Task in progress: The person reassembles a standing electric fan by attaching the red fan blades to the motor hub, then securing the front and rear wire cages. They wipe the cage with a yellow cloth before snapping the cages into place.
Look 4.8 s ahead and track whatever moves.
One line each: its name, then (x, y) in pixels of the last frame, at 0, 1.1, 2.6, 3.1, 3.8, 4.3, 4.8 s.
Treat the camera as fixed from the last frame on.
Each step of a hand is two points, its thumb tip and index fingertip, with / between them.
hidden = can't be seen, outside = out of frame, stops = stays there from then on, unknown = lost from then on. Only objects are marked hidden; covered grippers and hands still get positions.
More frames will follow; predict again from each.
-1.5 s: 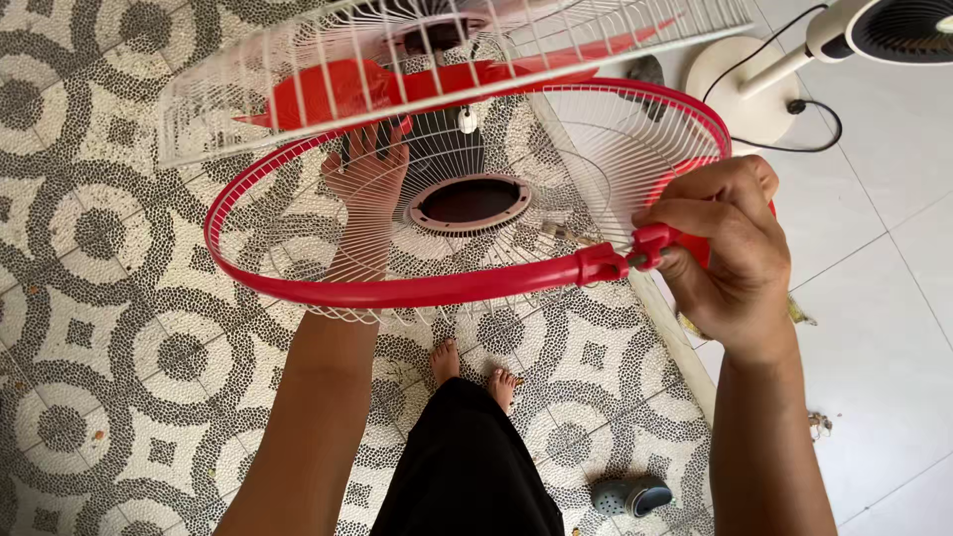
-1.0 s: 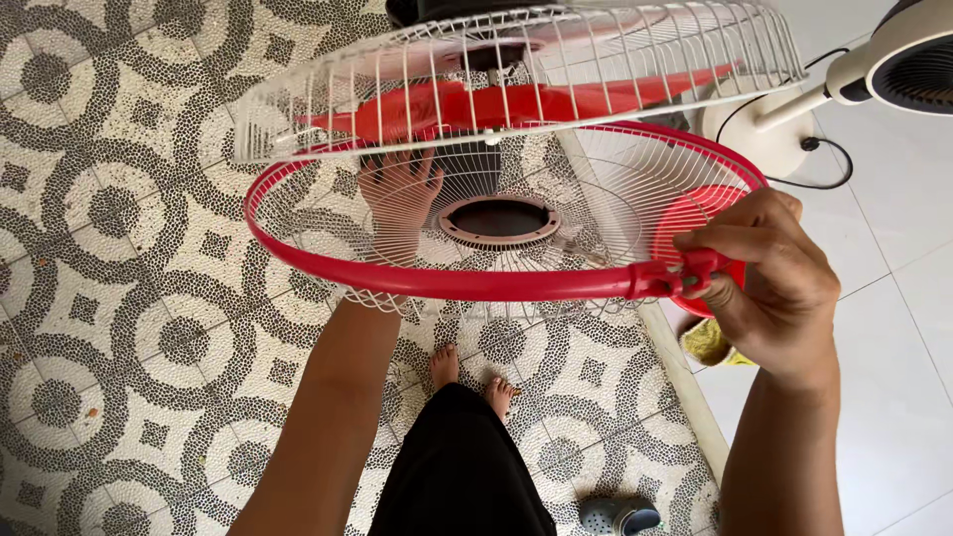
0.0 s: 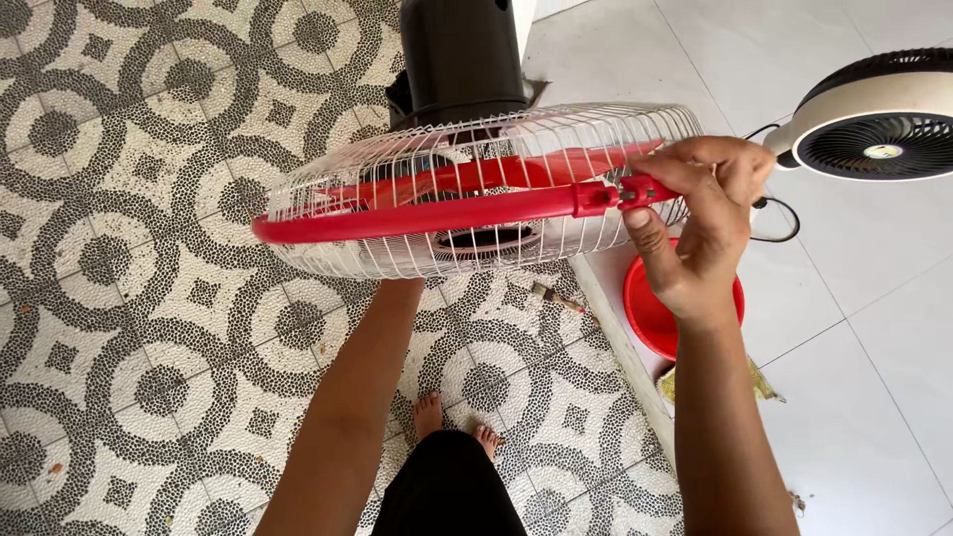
front wire cage with red rim: (474, 226) (513, 249) (483, 222) (491, 218) (501, 225) (498, 224) (495, 250)
right hand: (616, 208)/(641, 169) (716, 214)/(732, 138) (650, 216)/(692, 156) (667, 211)/(706, 142) (701, 220)/(735, 155) (694, 203)/(745, 146) (801, 176)/(754, 154)

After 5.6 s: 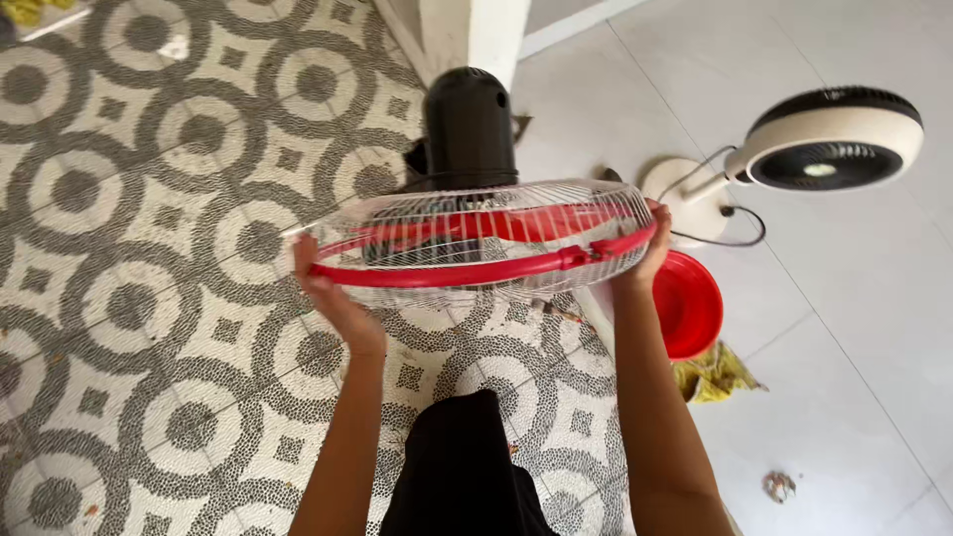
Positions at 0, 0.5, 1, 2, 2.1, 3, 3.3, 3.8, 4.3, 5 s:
front wire cage with red rim: (484, 268) (510, 260) (503, 254) (494, 275) (494, 273) (518, 261) (515, 259) (502, 231) (500, 208) (401, 39)
black standing fan with red blades: (471, 182) (471, 182) (485, 203) (474, 213) (478, 210) (523, 200) (520, 203) (492, 188) (432, 163) (346, 32)
left hand: (321, 286)/(316, 243) (451, 318)/(392, 261) (453, 305)/(401, 253) (463, 322)/(409, 287) (463, 320)/(409, 285) (450, 306)/(394, 275) (446, 310)/(398, 273) (431, 292)/(376, 252) (422, 245)/(377, 192) (298, 68)/(256, 32)
right hand: (665, 211)/(643, 210) (678, 219)/(658, 195) (667, 216)/(648, 196) (650, 227)/(651, 202) (652, 222)/(651, 195) (636, 219)/(643, 204) (636, 224)/(636, 208) (630, 202)/(628, 189) (639, 173)/(638, 159) (556, 160)/(523, 168)

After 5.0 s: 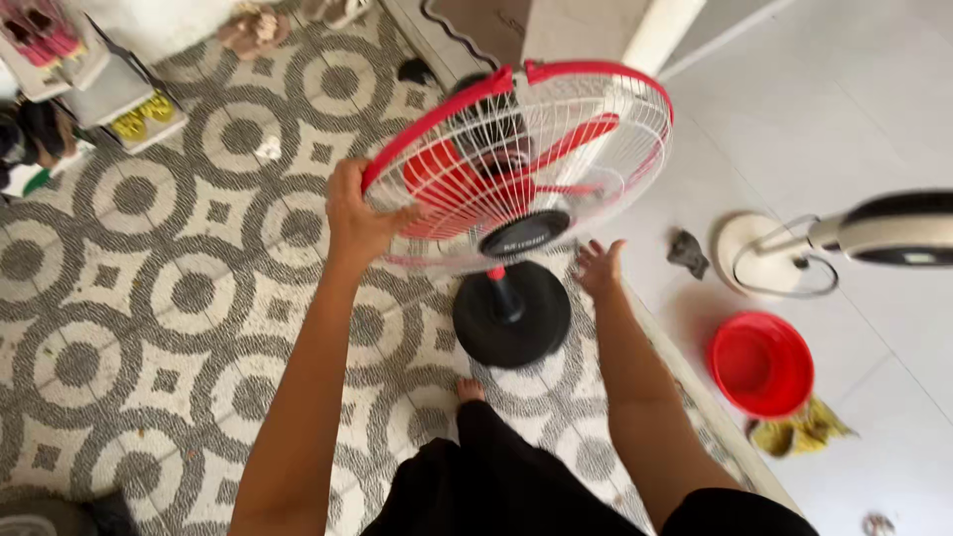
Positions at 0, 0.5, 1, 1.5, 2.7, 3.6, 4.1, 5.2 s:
front wire cage with red rim: (521, 179) (424, 97) (370, 44) (401, 74) (417, 176) (430, 164) (434, 170) (455, 185)
black standing fan with red blades: (494, 201) (413, 124) (360, 87) (423, 109) (428, 205) (439, 202) (447, 211) (447, 219)
left hand: (431, 217)/(378, 175) (301, 72)/(265, 50) (237, 16)/(225, 13) (302, 46)/(280, 56) (351, 143)/(329, 142) (354, 141)/(358, 146) (354, 149)/(355, 154) (371, 162)/(373, 163)
right hand: (626, 233)/(586, 233) (540, 159)/(520, 142) (511, 100)/(499, 118) (517, 116)/(510, 132) (498, 215)/(502, 226) (508, 200)/(503, 209) (513, 206)/(510, 208) (539, 188)/(537, 200)

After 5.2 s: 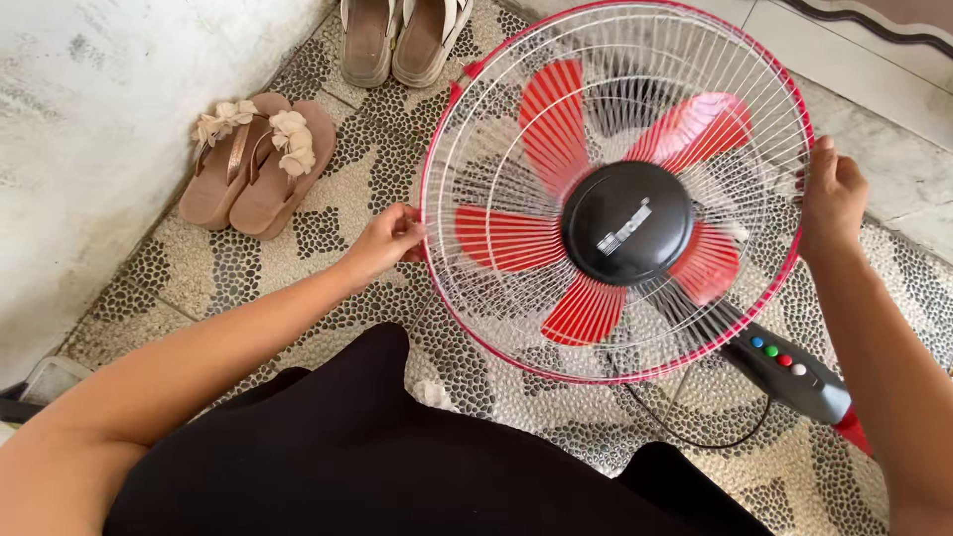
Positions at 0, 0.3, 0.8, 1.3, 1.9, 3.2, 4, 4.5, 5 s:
front wire cage with red rim: (619, 205) (653, 182) (665, 174) (669, 176) (624, 172) (605, 170) (626, 193) (641, 200) (640, 195)
black standing fan with red blades: (707, 317) (728, 302) stops
left hand: (424, 227)/(425, 223) (456, 185)/(453, 172) (500, 64)/(502, 70) (493, 65)/(500, 65) (462, 67)/(469, 62) (443, 59)/(454, 59) (457, 83)/(460, 81) (467, 77)/(467, 77) (477, 73)/(469, 80)
right hand: (828, 141)/(808, 169) (855, 123)/(828, 159) (870, 116)/(839, 144) (874, 120)/(849, 150) (812, 143)/(795, 182) (798, 196)/(780, 199) (811, 196)/(791, 203) (827, 202)/(807, 204) (819, 195)/(800, 196)

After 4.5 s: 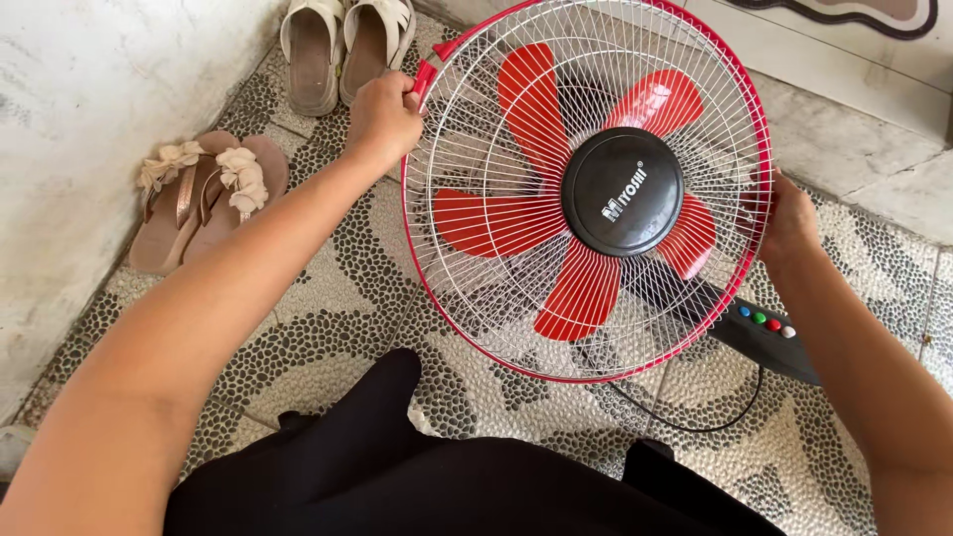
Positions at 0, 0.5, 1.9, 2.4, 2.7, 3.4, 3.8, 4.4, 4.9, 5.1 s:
front wire cage with red rim: (599, 191) (597, 186) (557, 203) (566, 203) (565, 200) (578, 179) (588, 165) (578, 146) (576, 152) (597, 161)
left hand: (412, 93)/(412, 93) (421, 88)/(415, 95) outside outside outside (394, 169)/(391, 159) (394, 126)/(391, 129) (379, 135)/(369, 153) (453, 279)/(457, 289) (456, 280)/(462, 289)
right hand: (774, 170)/(756, 174) (767, 164)/(749, 167) (747, 157)/(733, 169) (761, 155)/(732, 169) (763, 152)/(735, 169) (751, 138)/(733, 155) (745, 139)/(739, 148) (747, 108)/(740, 120) (772, 126)/(748, 136) (790, 204)/(785, 208)

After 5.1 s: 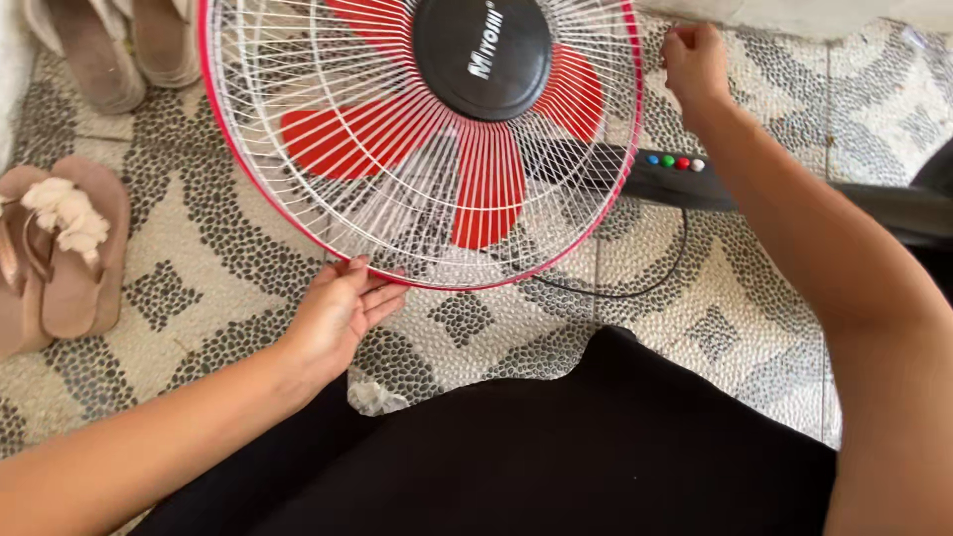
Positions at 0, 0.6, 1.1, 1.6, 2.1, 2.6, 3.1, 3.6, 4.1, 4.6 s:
front wire cage with red rim: (444, 74) (474, 84) (485, 66) (474, 18) (455, 22) (455, 35) (459, 32) (468, 28) (473, 37) (478, 37)
left hand: (363, 259)/(375, 265) (376, 270)/(389, 277) (363, 238)/(359, 254) outside (192, 6)/(184, 8) (199, 21)/(189, 20) outside outside outside outside
right hand: (669, 35)/(667, 41) (646, 219)/(636, 220) (653, 203)/(647, 201) (640, 171)/(640, 165) (646, 142)/(637, 138) (634, 147)/(623, 135) (639, 144)/(623, 141) (640, 150)/(630, 136) (651, 166)/(637, 157) (648, 174)/(639, 170)

